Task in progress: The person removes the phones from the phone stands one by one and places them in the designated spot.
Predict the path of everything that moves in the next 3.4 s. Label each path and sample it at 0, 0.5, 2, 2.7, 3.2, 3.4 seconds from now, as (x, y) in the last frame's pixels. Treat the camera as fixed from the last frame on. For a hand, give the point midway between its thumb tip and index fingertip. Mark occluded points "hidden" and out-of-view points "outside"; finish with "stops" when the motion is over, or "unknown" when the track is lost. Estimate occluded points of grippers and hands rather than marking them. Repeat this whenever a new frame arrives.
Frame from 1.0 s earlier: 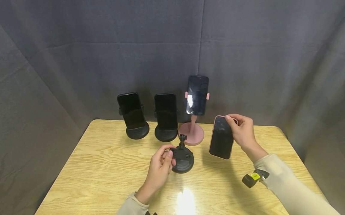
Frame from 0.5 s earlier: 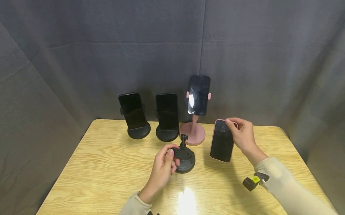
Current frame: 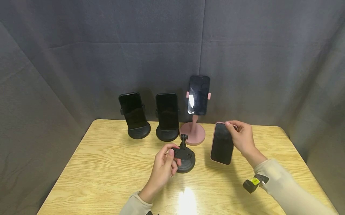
phone with pink case: (223, 144) (224, 146) (231, 153) (239, 161) (243, 166) (244, 168)
black phone stand: (183, 156) (183, 156) (160, 156) (146, 153) (133, 152) (127, 150)
left hand: (177, 146) (175, 146) (149, 142) (131, 142) (117, 141) (111, 140)
right hand: (223, 122) (225, 124) (230, 131) (238, 138) (242, 142) (243, 143)

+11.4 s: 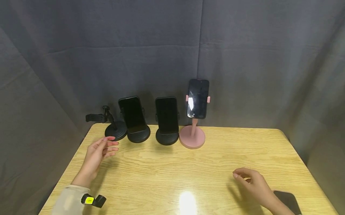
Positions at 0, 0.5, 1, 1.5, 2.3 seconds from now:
left hand: (116, 136) (120, 139) (124, 139) (125, 137) (124, 127)
right hand: (230, 170) (216, 170) (199, 172) (181, 167) (158, 145)

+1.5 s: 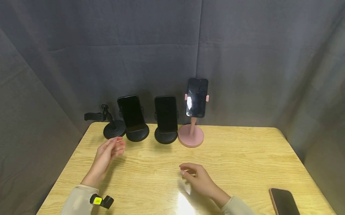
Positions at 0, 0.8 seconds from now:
left hand: (124, 136) (123, 126)
right hand: (180, 165) (157, 143)

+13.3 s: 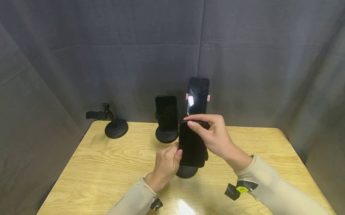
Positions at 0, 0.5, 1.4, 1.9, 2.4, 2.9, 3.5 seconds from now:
black phone stand: (187, 171) (187, 169) (188, 166) (189, 165) stops
black phone: (192, 144) (194, 140) (196, 135) (196, 133) (199, 124) (204, 125) (212, 127)
right hand: (186, 122) (188, 118) (192, 111) (193, 109) (198, 100) (207, 98) (215, 100)

